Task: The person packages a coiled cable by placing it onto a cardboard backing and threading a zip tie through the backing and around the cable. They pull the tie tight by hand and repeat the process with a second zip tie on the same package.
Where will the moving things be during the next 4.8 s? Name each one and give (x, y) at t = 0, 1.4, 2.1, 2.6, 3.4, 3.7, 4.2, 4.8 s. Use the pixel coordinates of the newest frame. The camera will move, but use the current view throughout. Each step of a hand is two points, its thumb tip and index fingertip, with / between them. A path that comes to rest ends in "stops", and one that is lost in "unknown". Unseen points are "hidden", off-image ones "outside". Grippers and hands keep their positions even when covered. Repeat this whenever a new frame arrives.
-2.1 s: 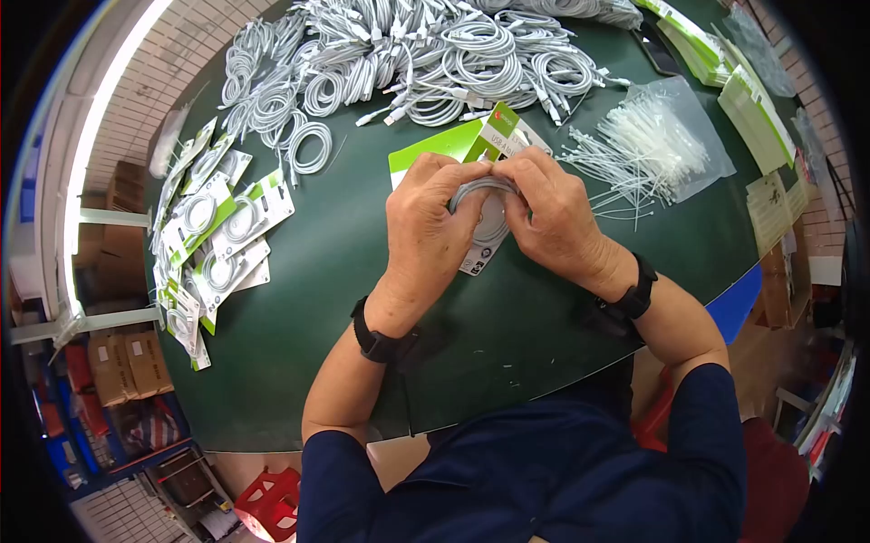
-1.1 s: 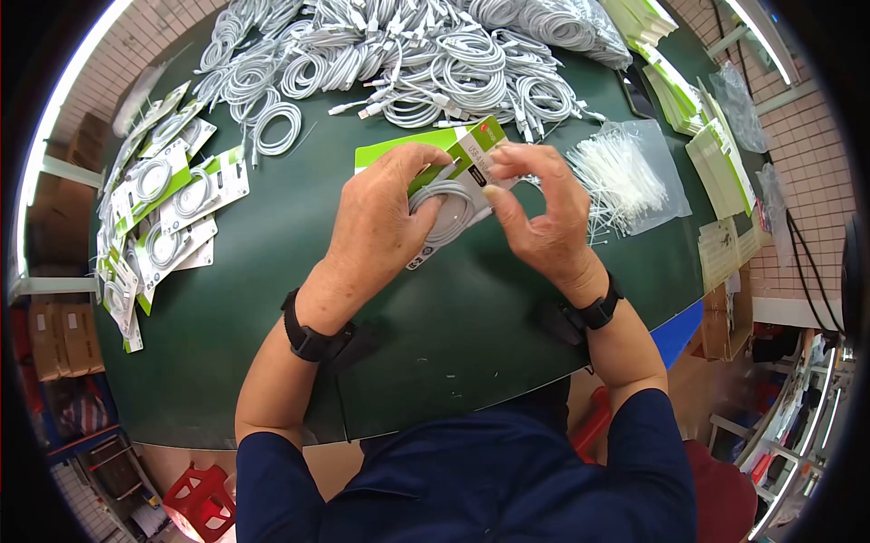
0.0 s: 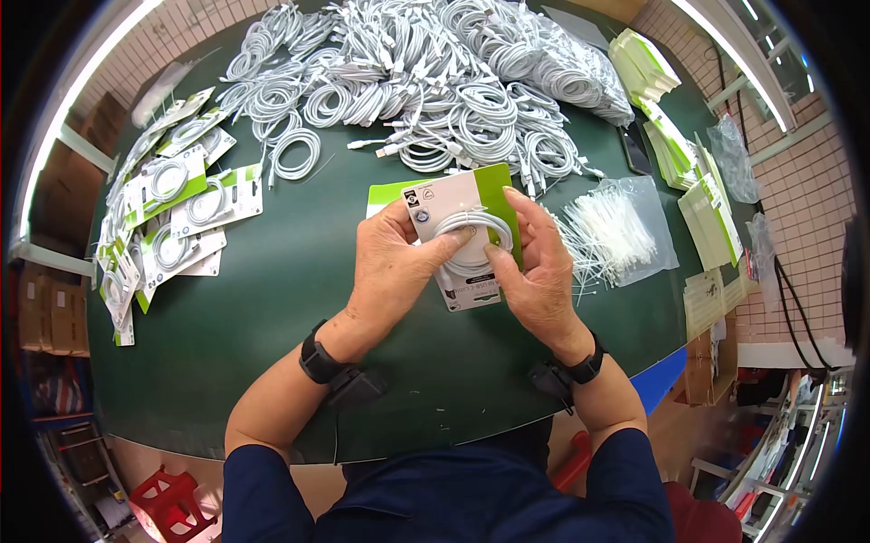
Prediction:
green and white cardboard backing card: (466, 238) (472, 241) (458, 219) (467, 213) (458, 204) stops
white zip tie: hidden hidden hidden (532, 232) (541, 216) (549, 217) (544, 205) (553, 231)
left hand: (464, 232)/(455, 201) (470, 239)/(466, 213) (459, 234)/(460, 207) (451, 222)/(462, 212) (443, 216)/(454, 189) (447, 217)/(456, 192) (449, 221)/(459, 195) (462, 241)/(464, 213)
right hand: (490, 248)/(506, 190) (524, 240)/(524, 224) (535, 236)/(539, 227) (536, 223)/(539, 220) (538, 212)/(548, 213) (546, 207)/(552, 211) (546, 211)/(545, 194) (554, 226)/(566, 218)

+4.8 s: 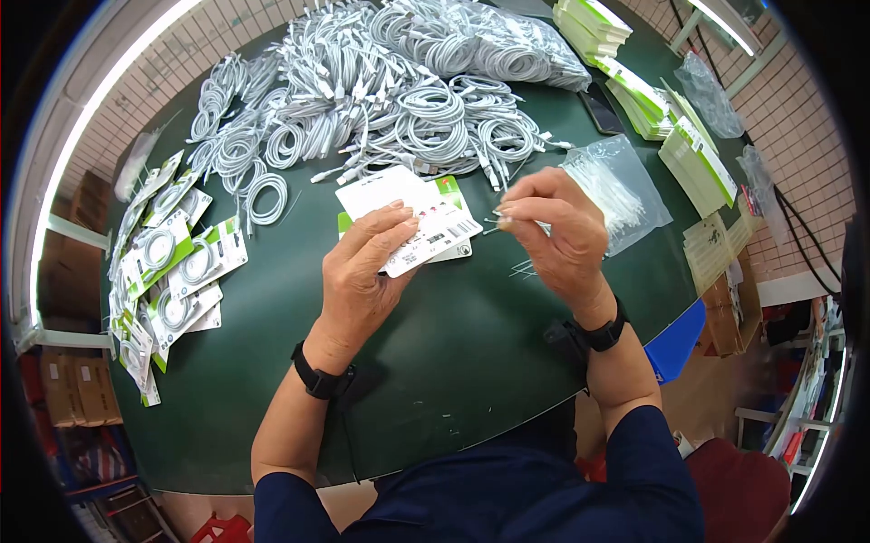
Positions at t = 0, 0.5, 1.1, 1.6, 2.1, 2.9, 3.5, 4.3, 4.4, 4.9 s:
green and white cardboard backing card: (408, 220) (409, 221) (410, 225) (408, 227) (425, 261) (431, 285) (445, 269) (435, 266) (435, 267) (444, 275)
coiled white USB cable: hidden hidden hidden hidden hidden (432, 290) (445, 283) (443, 270) (443, 271) (447, 277)
white zip tie: (503, 221) (500, 261) (493, 260) (473, 258) (477, 283) (438, 296) (470, 286) (459, 304) (457, 305) (459, 285)
left hand: (424, 250)/(416, 224) (418, 254)/(405, 247) (419, 252)/(404, 252) (427, 257)/(411, 254) (439, 295)/(435, 283) (404, 241)/(412, 233) (440, 269)/(435, 236) (423, 255)/(423, 220) (423, 256)/(423, 220) (433, 261)/(435, 228)
right hand: (504, 216)/(512, 205) (513, 264)/(528, 252) (502, 262)/(516, 248) (483, 266)/(492, 257) (482, 283)/(482, 275) (457, 288)/(433, 288) (461, 272)/(454, 270) (448, 321)/(451, 307) (445, 322)/(449, 311) (447, 288)/(464, 279)

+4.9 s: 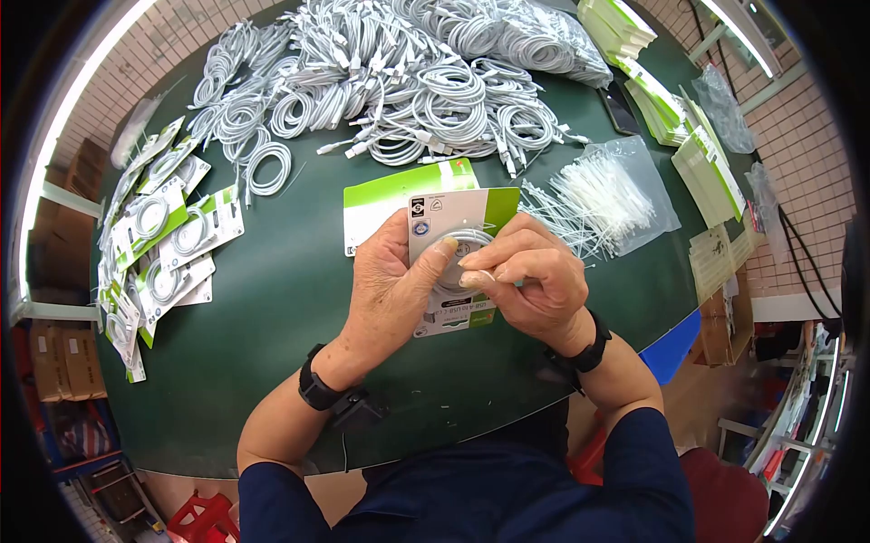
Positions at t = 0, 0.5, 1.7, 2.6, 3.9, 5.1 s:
green and white cardboard backing card: (459, 261) (458, 264) (458, 267) (460, 262) (457, 265) (461, 278)
coiled white USB cable: (462, 262) (460, 266) (460, 270) (459, 266) (462, 267) (459, 292)
white zip tie: (478, 271) (485, 234) (472, 238) (468, 242) (468, 239) hidden
left hand: (450, 244)/(453, 210) (452, 244)/(457, 222) (454, 242)/(456, 215) (450, 242)/(452, 216) (454, 250)/(447, 221) (440, 268)/(435, 237)
right hand: (464, 274)/(487, 267) (472, 256)/(481, 246) (477, 244)/(473, 230) (486, 258)/(476, 247) (484, 241)/(482, 235) (488, 241)/(478, 238)

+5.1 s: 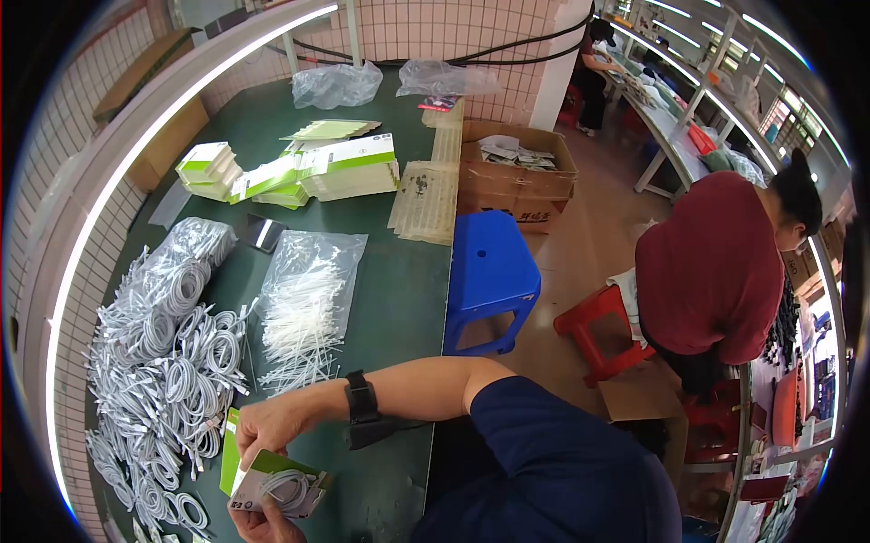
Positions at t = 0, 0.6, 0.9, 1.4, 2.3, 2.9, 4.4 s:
green and white cardboard backing card: (279, 485) (283, 487) (284, 490) (289, 497) (280, 457) (280, 451) outside
coiled white USB cable: (287, 490) (291, 492) (293, 495) (294, 504) (277, 464) (273, 460) outside
left hand: (261, 496)/(246, 484) (262, 496)/(248, 483) (263, 497)/(246, 484) (259, 494)/(248, 485) (229, 489)/(215, 480) (238, 491)/(235, 479) (212, 528)/(201, 525)
right hand: (250, 468)/(253, 466) (261, 485)/(260, 480) (246, 467)/(248, 465) (236, 461)/(241, 456) (257, 481)/(247, 461) (244, 476)/(236, 465) (270, 478)/(265, 473)

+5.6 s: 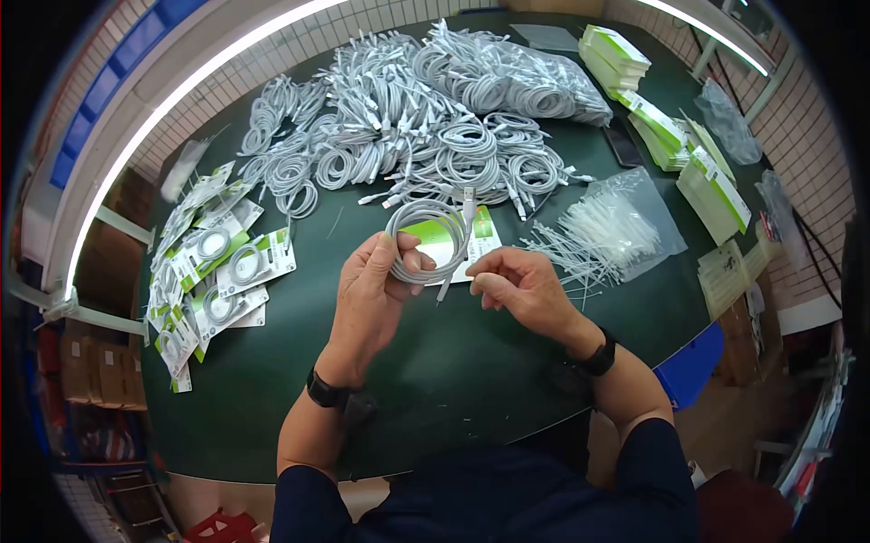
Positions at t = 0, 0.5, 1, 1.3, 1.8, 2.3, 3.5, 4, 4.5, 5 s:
coiled white USB cable: (427, 242) (453, 284) (455, 279) (491, 219) (472, 241) (466, 282) (453, 280) (459, 286) (456, 298) (453, 303)
left hand: (379, 234)/(414, 246) (441, 257)/(459, 266) (423, 247)/(439, 241) (440, 258)/(444, 238) (426, 246)/(457, 237) (429, 261)/(448, 257) (449, 270)/(446, 241) (449, 272)/(452, 251) (448, 265)/(465, 274) (449, 298)/(448, 285)
right hand: (477, 282)/(469, 275) (479, 267)/(462, 262) (478, 270)/(461, 273) (526, 222)/(499, 214) (505, 236)/(485, 249) (494, 242)/(468, 249) (472, 265)/(455, 245) (471, 269)/(463, 272) (468, 285)/(469, 303) (467, 278)/(469, 308)

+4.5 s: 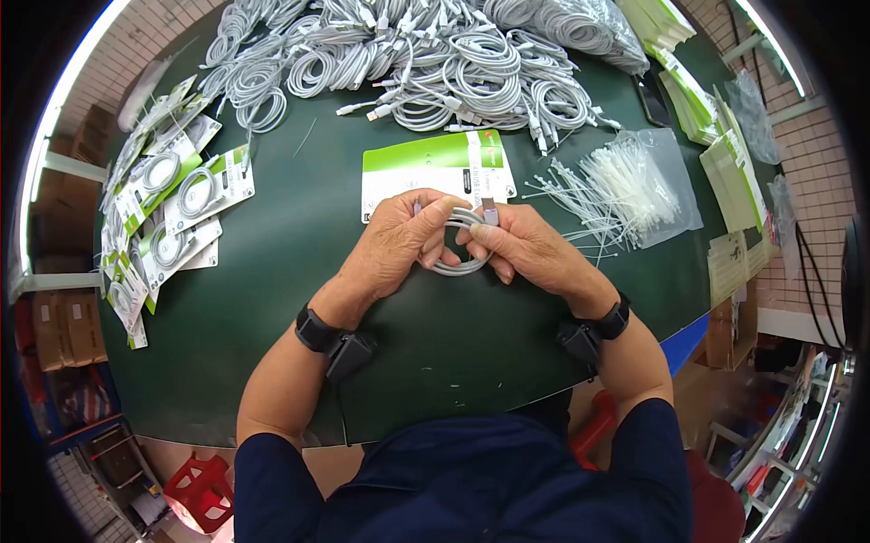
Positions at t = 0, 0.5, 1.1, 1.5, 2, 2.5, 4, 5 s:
coiled white USB cable: (455, 240) (450, 246) (451, 257) (459, 238) (499, 195) (499, 203) (511, 213) (561, 133)
left hand: (452, 200)/(469, 212) (446, 239)/(445, 223) (450, 251)/(457, 232) (453, 235)/(442, 168) (511, 262)/(547, 191) (509, 244)/(522, 230) (480, 259)/(519, 254) (435, 223)/(436, 144)
right hand: (473, 227)/(472, 249) (474, 217)/(471, 255) (466, 248)/(479, 273) (477, 231)/(486, 254) (532, 187)/(519, 217) (533, 185)/(504, 160) (526, 261)/(526, 228) (558, 178)/(574, 171)

